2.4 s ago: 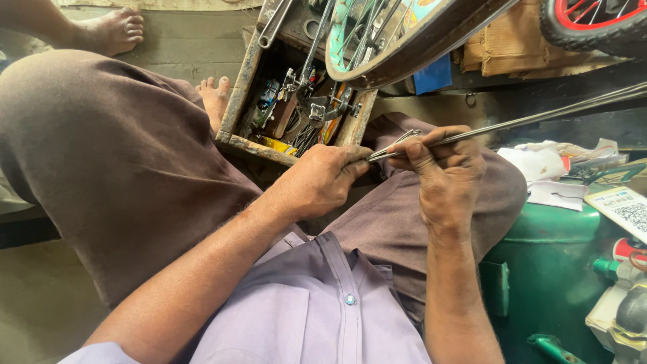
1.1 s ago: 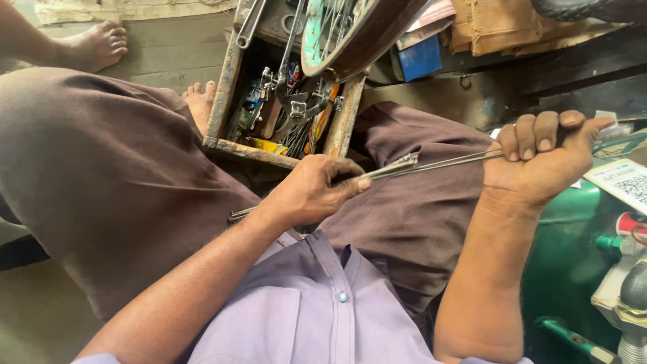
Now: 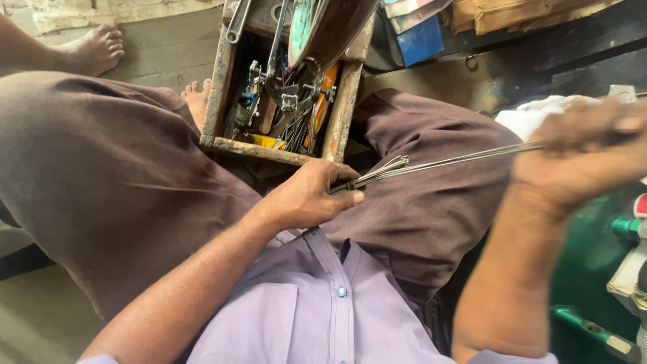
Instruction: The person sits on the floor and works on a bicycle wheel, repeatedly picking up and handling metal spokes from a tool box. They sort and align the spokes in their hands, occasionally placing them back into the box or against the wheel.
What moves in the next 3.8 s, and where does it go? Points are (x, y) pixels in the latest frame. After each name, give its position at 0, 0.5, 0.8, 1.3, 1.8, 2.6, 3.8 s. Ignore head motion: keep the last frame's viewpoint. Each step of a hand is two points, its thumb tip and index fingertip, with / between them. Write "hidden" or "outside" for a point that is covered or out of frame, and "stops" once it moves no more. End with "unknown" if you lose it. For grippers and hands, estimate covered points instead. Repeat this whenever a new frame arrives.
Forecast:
bundle of metal spokes: (376, 175) (379, 177) (378, 167) (372, 168) (371, 180) (385, 183) (451, 119)
left hand: (362, 198)/(358, 183) (369, 196)/(364, 189) (366, 179)/(360, 187) (361, 189)/(356, 179) (360, 197)/(355, 193) (377, 194)/(374, 186) (458, 139)/(450, 130)
right hand: outside/(609, 138) (646, 106)/(594, 139) (458, 165)/(472, 151) (452, 156)/(470, 156) (409, 178)/(423, 173) (613, 164)/(567, 134) (491, 154)/(464, 130)

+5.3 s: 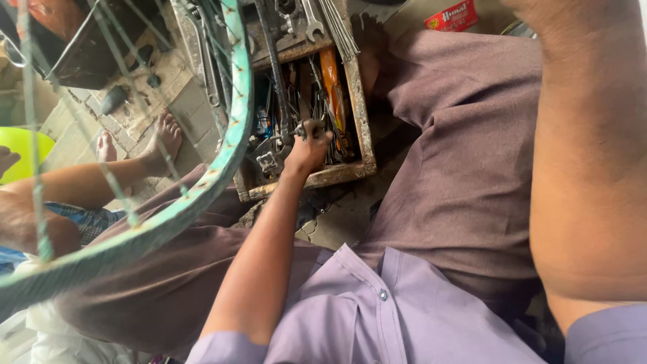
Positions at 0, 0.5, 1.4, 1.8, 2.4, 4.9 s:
left hand: (329, 135)/(319, 126) (315, 115)/(304, 104) (300, 123)/(293, 113) (290, 122)/(290, 99) (318, 126)/(320, 126) (330, 135)/(298, 115)

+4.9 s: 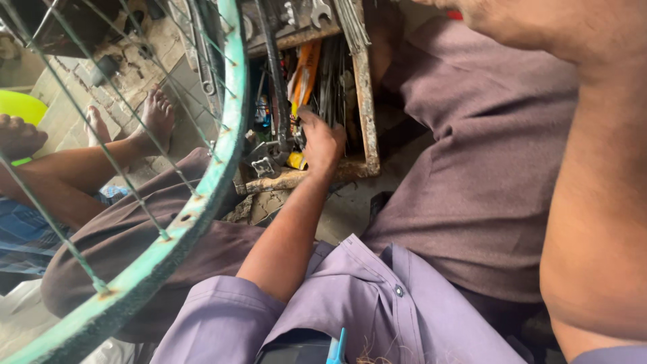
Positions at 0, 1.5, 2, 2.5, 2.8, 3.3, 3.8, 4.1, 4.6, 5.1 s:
large bunch of loose steel spokes: (332, 91) (308, 120) (317, 116) (322, 119) (321, 122) (326, 128) (325, 129) (326, 120) (323, 108) (313, 123)
pair of long metal spokes: hidden hidden hidden hidden hidden hidden hidden (329, 138) (322, 150) (345, 134)
left hand: (338, 129)/(304, 108) (312, 132)/(310, 128) (302, 109)/(295, 104) (299, 112)/(306, 104) (301, 115)/(307, 114) (304, 117)/(312, 115) (303, 118)/(309, 117) (306, 120)/(312, 119) (308, 119)/(313, 115) (313, 129)/(309, 118)

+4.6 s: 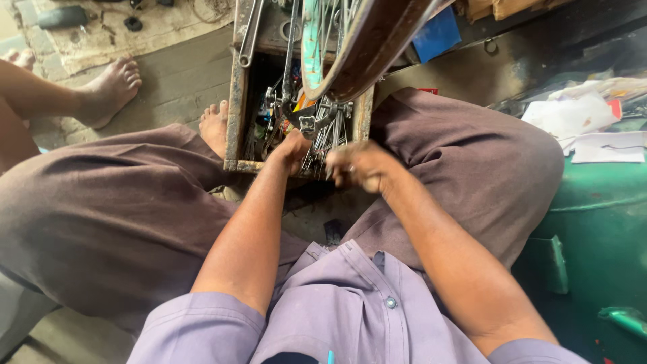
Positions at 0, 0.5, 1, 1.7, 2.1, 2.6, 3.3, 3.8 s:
large bunch of loose steel spokes: (329, 133) (327, 136) (337, 127) (312, 125) (318, 120) (336, 140) (329, 141) (329, 149)
pair of long metal spokes: (344, 152) (362, 148) (338, 171) outside outside (540, 166) outside outside
left hand: (312, 137)/(314, 138) (329, 139)/(318, 134) (332, 140)/(302, 140) (315, 135)/(291, 131) (314, 135)/(289, 125) (341, 148)/(334, 146) (331, 152)/(317, 142) (334, 153)/(304, 153)
right hand: (331, 159)/(329, 162) (330, 159)/(333, 152) (333, 171)/(331, 170) (578, 144)/(599, 143) (583, 164)/(586, 165) (498, 124)/(501, 115) (357, 38)/(360, 31) (323, 47)/(330, 31)

